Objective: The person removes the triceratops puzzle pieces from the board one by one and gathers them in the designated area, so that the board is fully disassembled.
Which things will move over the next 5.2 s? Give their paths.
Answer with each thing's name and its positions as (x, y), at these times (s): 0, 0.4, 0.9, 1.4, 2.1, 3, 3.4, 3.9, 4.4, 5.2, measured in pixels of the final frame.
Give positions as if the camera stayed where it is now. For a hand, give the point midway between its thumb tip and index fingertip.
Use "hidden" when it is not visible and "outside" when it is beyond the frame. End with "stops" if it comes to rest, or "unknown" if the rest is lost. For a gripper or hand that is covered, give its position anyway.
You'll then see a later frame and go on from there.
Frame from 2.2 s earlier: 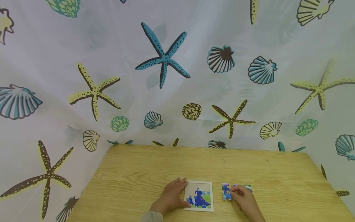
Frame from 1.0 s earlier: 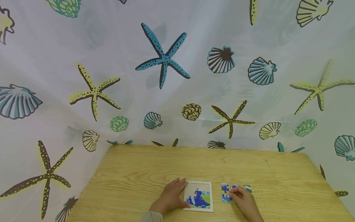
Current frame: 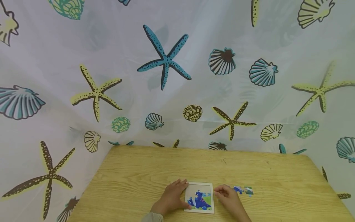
dark blue puzzle piece: (199, 196) (199, 196) (199, 196) (199, 195) (200, 195) (200, 194) (207, 194) (223, 193) (235, 195) (239, 201)
right hand: (201, 182) (193, 184) (189, 185) (187, 187) (187, 187) (190, 184) (197, 182) (210, 181) (222, 183) (226, 188)

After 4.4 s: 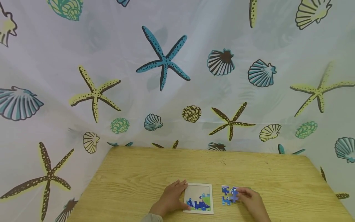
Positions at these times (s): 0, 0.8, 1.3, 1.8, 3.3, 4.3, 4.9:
dark blue puzzle piece: (234, 195) (239, 201) stops
right hand: (221, 184) (225, 188) (226, 188) (226, 186) (193, 185) (192, 190) (192, 190)

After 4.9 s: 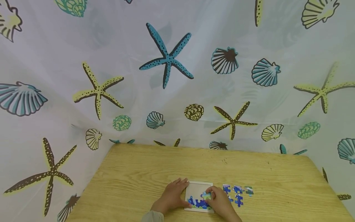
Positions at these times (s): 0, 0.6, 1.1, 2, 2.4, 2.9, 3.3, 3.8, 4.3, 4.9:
light blue and green puzzle piece: (206, 196) (207, 196) (208, 194) (227, 195) (238, 195) (249, 200) stops
right hand: (193, 188) (194, 187) (197, 184) (214, 183) (223, 184) (233, 188) (234, 188) (235, 188) (236, 186) (233, 185)

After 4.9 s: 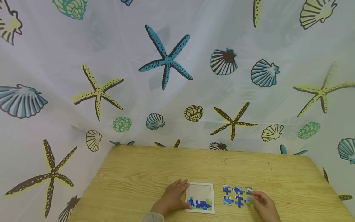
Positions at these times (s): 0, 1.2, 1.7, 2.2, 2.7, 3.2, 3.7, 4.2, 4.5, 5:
blue and green corner puzzle piece: (191, 203) (191, 203) (191, 203) (192, 202) (192, 202) (191, 201) (191, 202) (198, 199) (205, 200) (218, 204)
right hand: (233, 185) (191, 186) (184, 187) (180, 192) (181, 194) (182, 192) (183, 190) (188, 187) (195, 187) (205, 191)

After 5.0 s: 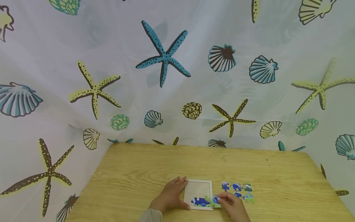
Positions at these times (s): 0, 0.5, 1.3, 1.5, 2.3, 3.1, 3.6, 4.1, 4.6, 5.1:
blue and green corner puzzle piece: (216, 201) (226, 207) stops
right hand: (204, 189) (213, 193) (215, 195) (216, 195) (211, 190) (193, 187) (187, 189) (185, 192) stops

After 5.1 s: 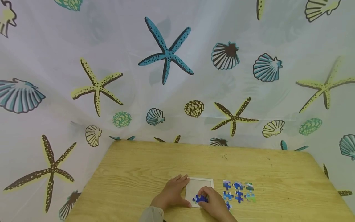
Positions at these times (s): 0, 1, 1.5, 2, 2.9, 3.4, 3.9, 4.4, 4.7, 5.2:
dark blue puzzle piece with green edge: (200, 199) (207, 197) (221, 198) (233, 201) (238, 208) (238, 209) stops
right hand: (187, 190) (195, 185) (208, 185) (219, 189) (225, 195) (226, 194) (221, 189) (207, 185) (199, 185) (194, 187)

